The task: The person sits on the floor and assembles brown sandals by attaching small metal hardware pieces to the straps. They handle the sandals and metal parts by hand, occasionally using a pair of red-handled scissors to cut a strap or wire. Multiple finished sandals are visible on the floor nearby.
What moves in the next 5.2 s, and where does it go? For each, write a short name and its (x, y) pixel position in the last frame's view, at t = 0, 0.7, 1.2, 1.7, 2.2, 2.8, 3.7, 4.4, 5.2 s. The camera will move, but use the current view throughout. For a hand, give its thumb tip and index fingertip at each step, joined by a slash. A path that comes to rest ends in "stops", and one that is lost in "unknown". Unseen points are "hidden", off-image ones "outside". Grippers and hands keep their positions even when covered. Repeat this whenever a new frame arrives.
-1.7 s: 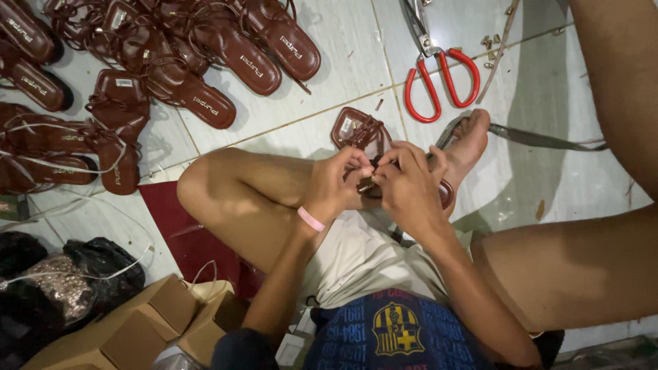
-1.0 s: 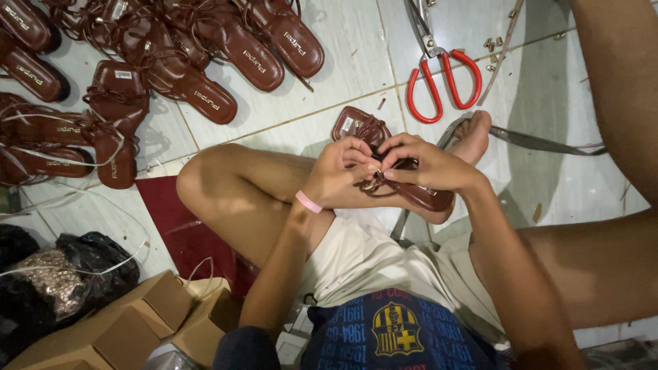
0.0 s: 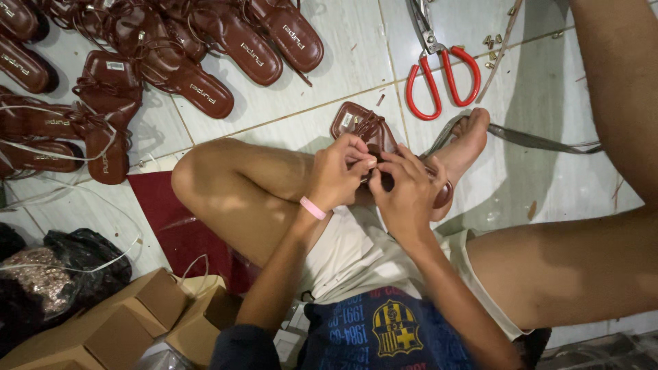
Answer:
left hand: (372, 160)/(365, 151) (368, 161)/(352, 156) (370, 165)/(356, 159) (380, 167)/(364, 156) (378, 163)/(361, 154) (374, 162)/(359, 155) (371, 159)/(361, 152) (371, 162)/(358, 158) (370, 165)/(349, 162)
right hand: (374, 173)/(379, 171) (375, 171)/(378, 169) (380, 178)/(381, 170) (389, 182)/(386, 173) (387, 178)/(384, 170) (386, 176)/(386, 166) (383, 173)/(387, 165) (381, 173)/(386, 169) (382, 179)/(385, 173)

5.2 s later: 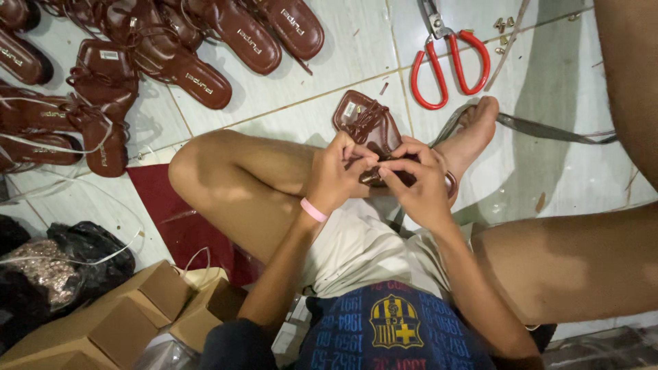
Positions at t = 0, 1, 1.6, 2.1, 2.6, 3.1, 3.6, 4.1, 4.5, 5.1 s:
left hand: (368, 159)/(346, 156) (372, 167)/(347, 162) (374, 165)/(348, 168) (376, 169)/(355, 167) (373, 177)/(375, 165) (381, 177)/(376, 170) (376, 174)/(378, 159) (379, 169)/(379, 154) (377, 167)/(376, 157) (380, 172)/(377, 164)
right hand: (381, 173)/(384, 167) (384, 179)/(386, 172) (384, 180)/(386, 172) (382, 180)/(388, 173) (391, 185)/(391, 179) (386, 185)/(392, 177) (385, 182)/(391, 173) (384, 177)/(389, 169) (385, 176)/(389, 171) (391, 183)/(388, 173)

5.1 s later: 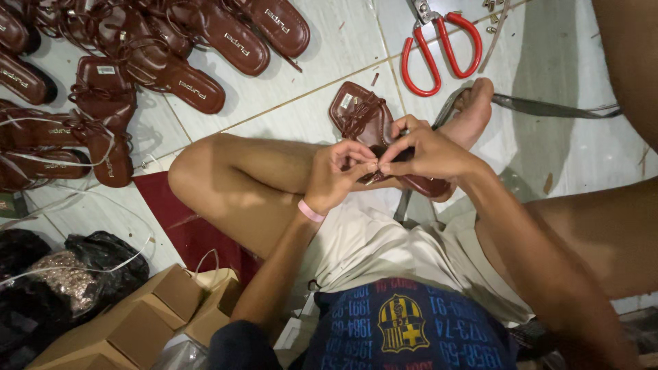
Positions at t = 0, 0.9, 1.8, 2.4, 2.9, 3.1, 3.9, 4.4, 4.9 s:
brown strappy sandal: (385, 141) (385, 138) (383, 139) (384, 139) (384, 138) (383, 139) (380, 141) (377, 142) (370, 148)
left hand: (375, 166)/(371, 158) (376, 170)/(376, 163) (376, 164)/(379, 147) (377, 161)/(374, 148) (379, 160)/(374, 148) (381, 160)/(376, 152) (381, 165)/(379, 147) (381, 183)/(375, 157) (345, 159)/(346, 145)
right hand: (387, 177)/(384, 167) (382, 179)/(385, 173) (382, 178)/(387, 166) (379, 175)/(387, 167) (381, 171)/(385, 167) (384, 169)/(387, 166) (382, 171)/(389, 166) (382, 166)/(388, 160) (387, 185)/(396, 152)

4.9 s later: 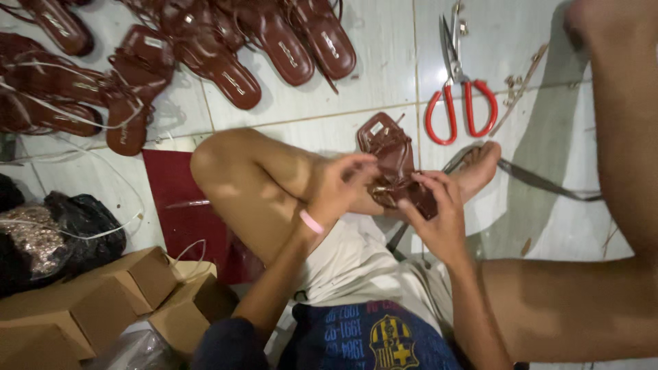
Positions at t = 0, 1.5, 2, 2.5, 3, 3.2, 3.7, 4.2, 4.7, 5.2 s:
brown strappy sandal: (395, 166) (405, 187) (381, 201) (420, 214) (407, 206) (404, 206) (394, 184) (386, 170) (390, 171) (392, 170)
small metal end cap: hidden hidden hidden hidden (376, 124) (380, 124) (414, 186) (406, 179) (409, 181) (412, 179)
left hand: (371, 171)/(374, 158) (412, 203)/(406, 193) (383, 192)/(381, 191) (437, 218)/(432, 216) (428, 217)/(426, 216) (424, 217)/(422, 215) (412, 201)/(408, 197) (404, 188)/(402, 181) (406, 190)/(406, 182) (407, 184)/(403, 178)
right hand: (402, 204)/(418, 176) (382, 236)/(424, 199) (418, 186)/(415, 175) (390, 152)/(387, 139) (384, 142)/(381, 136) (386, 138)/(385, 132) (425, 181)/(417, 176) (423, 176)/(412, 172) (419, 180)/(415, 176) (422, 182)/(418, 174)

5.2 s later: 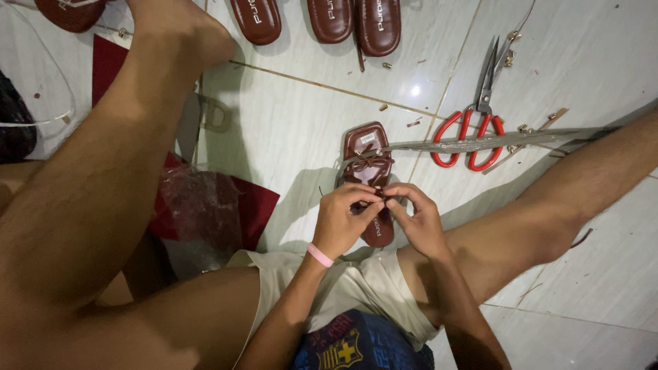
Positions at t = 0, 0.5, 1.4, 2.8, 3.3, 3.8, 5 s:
brown strappy sandal: (368, 183) (369, 183) (368, 189) (377, 187) (376, 188) (371, 193) (367, 196)
small metal end cap: (387, 65) (387, 65) (392, 73) (399, 214) (397, 215) (389, 226) (396, 233)
left hand: (380, 206)/(378, 198) (380, 205)/(377, 199) (384, 204)/(381, 200) (387, 217)/(387, 212) (386, 219)/(387, 214) (378, 228)/(381, 226) (384, 233)/(385, 231)
right hand: (390, 203)/(390, 194) (388, 206)/(386, 197) (385, 86)/(396, 74) (401, 219)/(403, 213) (397, 218)/(402, 214) (390, 227)/(394, 223) (391, 237)/(393, 230)

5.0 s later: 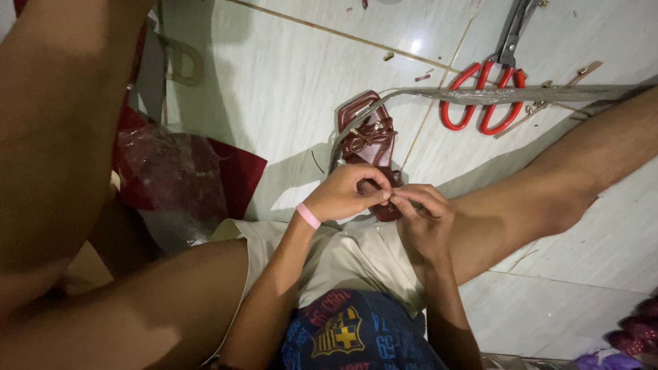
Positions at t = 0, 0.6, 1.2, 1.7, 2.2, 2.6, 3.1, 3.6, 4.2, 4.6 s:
left hand: (388, 195)/(389, 193) (385, 206)/(387, 197) (386, 206)/(387, 197) (385, 205)/(386, 197) (385, 208)/(386, 199) (388, 204)/(388, 196) (391, 193)/(391, 181) stops
right hand: (394, 200)/(397, 192) (397, 203)/(396, 197) (401, 197)/(402, 190) (403, 204)/(408, 198) (402, 204)/(406, 200) (404, 200)/(406, 198) (404, 191)/(409, 183) (399, 187)/(400, 174) stops

